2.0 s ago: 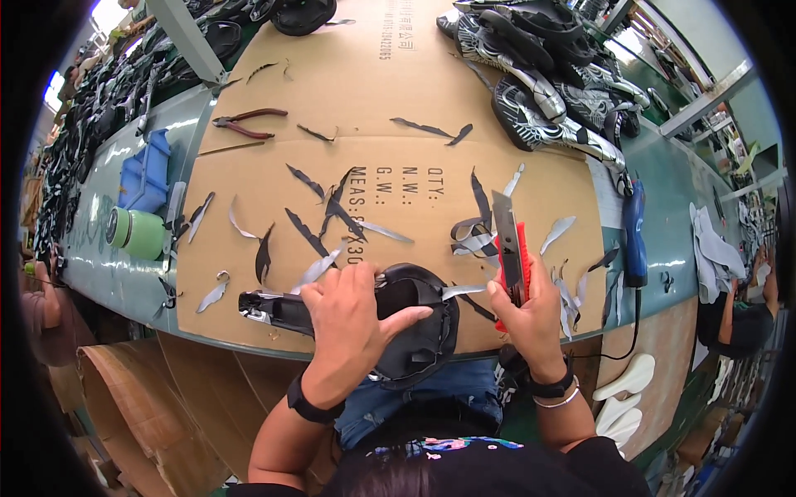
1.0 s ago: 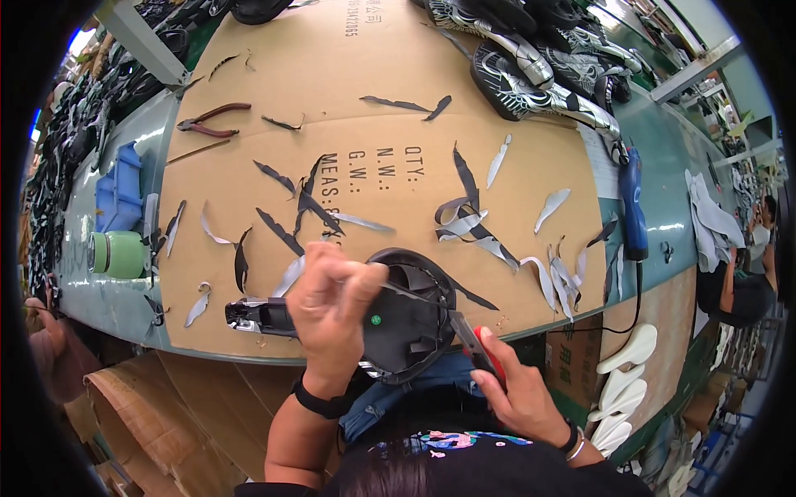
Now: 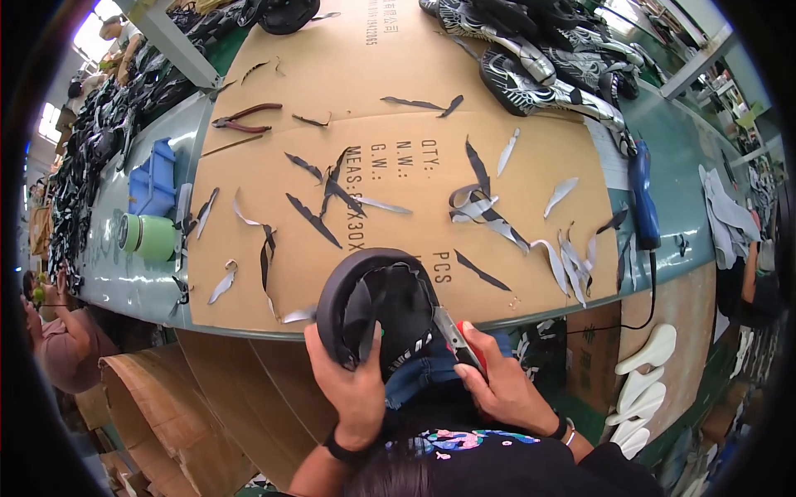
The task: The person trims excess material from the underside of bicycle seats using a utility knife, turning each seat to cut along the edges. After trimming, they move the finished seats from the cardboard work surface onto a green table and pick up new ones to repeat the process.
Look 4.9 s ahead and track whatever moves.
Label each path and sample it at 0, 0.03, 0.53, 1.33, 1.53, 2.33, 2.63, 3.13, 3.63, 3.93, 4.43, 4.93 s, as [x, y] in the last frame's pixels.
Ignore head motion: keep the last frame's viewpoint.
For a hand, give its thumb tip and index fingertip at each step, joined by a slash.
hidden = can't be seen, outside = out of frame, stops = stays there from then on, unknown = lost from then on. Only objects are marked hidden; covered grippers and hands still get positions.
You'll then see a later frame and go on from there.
red utility knife: [461, 347] [464, 351] [466, 220] [558, 247] [569, 252] [499, 270] [500, 270] [481, 310] [443, 256] [509, 237] [491, 284] [502, 345]
black and silver bicycle seat: [379, 321] [382, 324] [396, 318] hidden hidden hidden hidden hidden hidden hidden hidden hidden
black and silver bicycle seat: [537, 93] [537, 93] [537, 93] [537, 93] [559, 100] [387, 260] [384, 278] [381, 284] [361, 311] [388, 309] [401, 305] [405, 288]
left hand: [374, 327]/[345, 320] [377, 330]/[348, 324] [404, 349]/[386, 329] [477, 75]/[457, 64] [504, 67]/[492, 75] [465, 348]/[453, 306] [435, 293]/[414, 229] [438, 301]/[419, 245] [442, 318]/[412, 271] [433, 288]/[391, 255] [450, 278]/[447, 271] [392, 258]/[388, 247]
right hand: [459, 370]/[466, 320] [461, 376]/[468, 328] [464, 254]/[480, 194] [532, 262]/[550, 239] [543, 264]/[559, 243] [490, 297]/[501, 255] [503, 296]/[481, 255] [482, 340]/[482, 287] [441, 286]/[446, 232] [492, 268]/[501, 231] [510, 310]/[491, 269] [496, 366]/[505, 318]

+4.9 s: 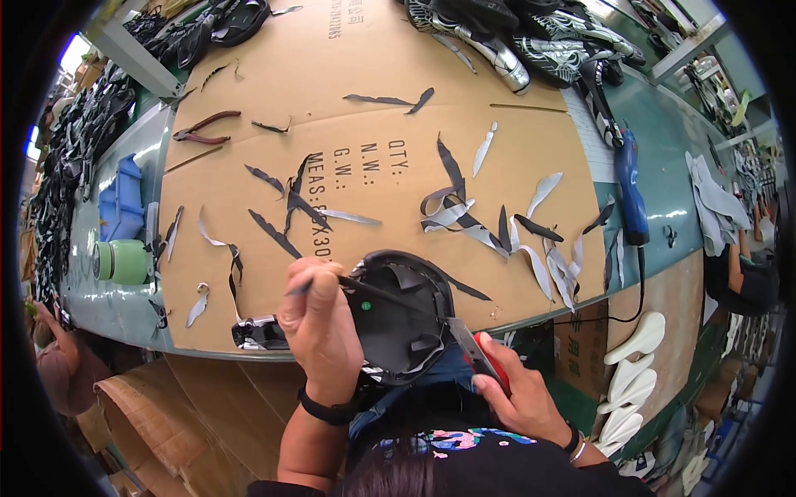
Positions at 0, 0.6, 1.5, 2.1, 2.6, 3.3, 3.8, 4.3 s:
red utility knife: [483, 358] [442, 313] [405, 236] [439, 248] [516, 189] [655, 194] [764, 260] [741, 370]
black and silver bicycle seat: [373, 318] [351, 309] [381, 340] [395, 333] [432, 282] hidden hidden hidden
left hand: [358, 285]/[353, 272] [349, 304]/[344, 277] [375, 352]/[353, 326] [399, 370]/[372, 346] [405, 376]/[388, 337] outside/[381, 2] outside outside
right hand: [477, 379]/[485, 330] [446, 342]/[445, 288] [410, 271]/[411, 215] [439, 291]/[441, 242] [505, 223]/[516, 180] [640, 262]/[618, 171] unknown

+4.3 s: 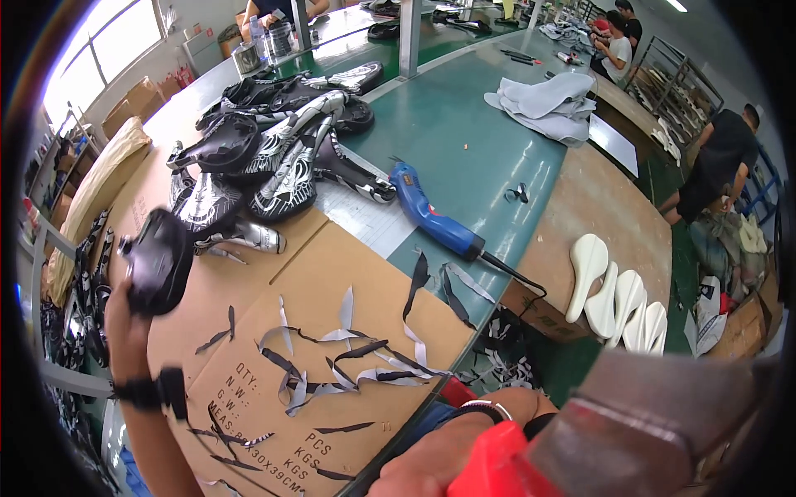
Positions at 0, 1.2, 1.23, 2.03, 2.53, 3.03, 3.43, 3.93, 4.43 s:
red utility knife: [547, 454] [332, 433] [331, 433] [300, 445] [306, 422] [355, 431] [400, 467] [329, 445] [382, 479]
black and silver bicycle seat: [158, 258] [285, 476] [286, 475] [274, 494] [291, 493] [304, 485] [298, 485] [269, 484] outside
left hand: [126, 277]/[134, 270] [337, 468]/[287, 443] [337, 468]/[288, 443] [335, 463]/[291, 459] [332, 452]/[309, 447] [328, 452]/[319, 453] [313, 464]/[298, 465] [274, 474]/[263, 456] outside
right hand: outside [366, 428]/[313, 446] [364, 427]/[312, 447] [324, 453]/[284, 435] [322, 448]/[298, 416] [392, 434]/[339, 431] [417, 482]/[387, 447] [353, 456]/[310, 435] [400, 493]/[367, 462]

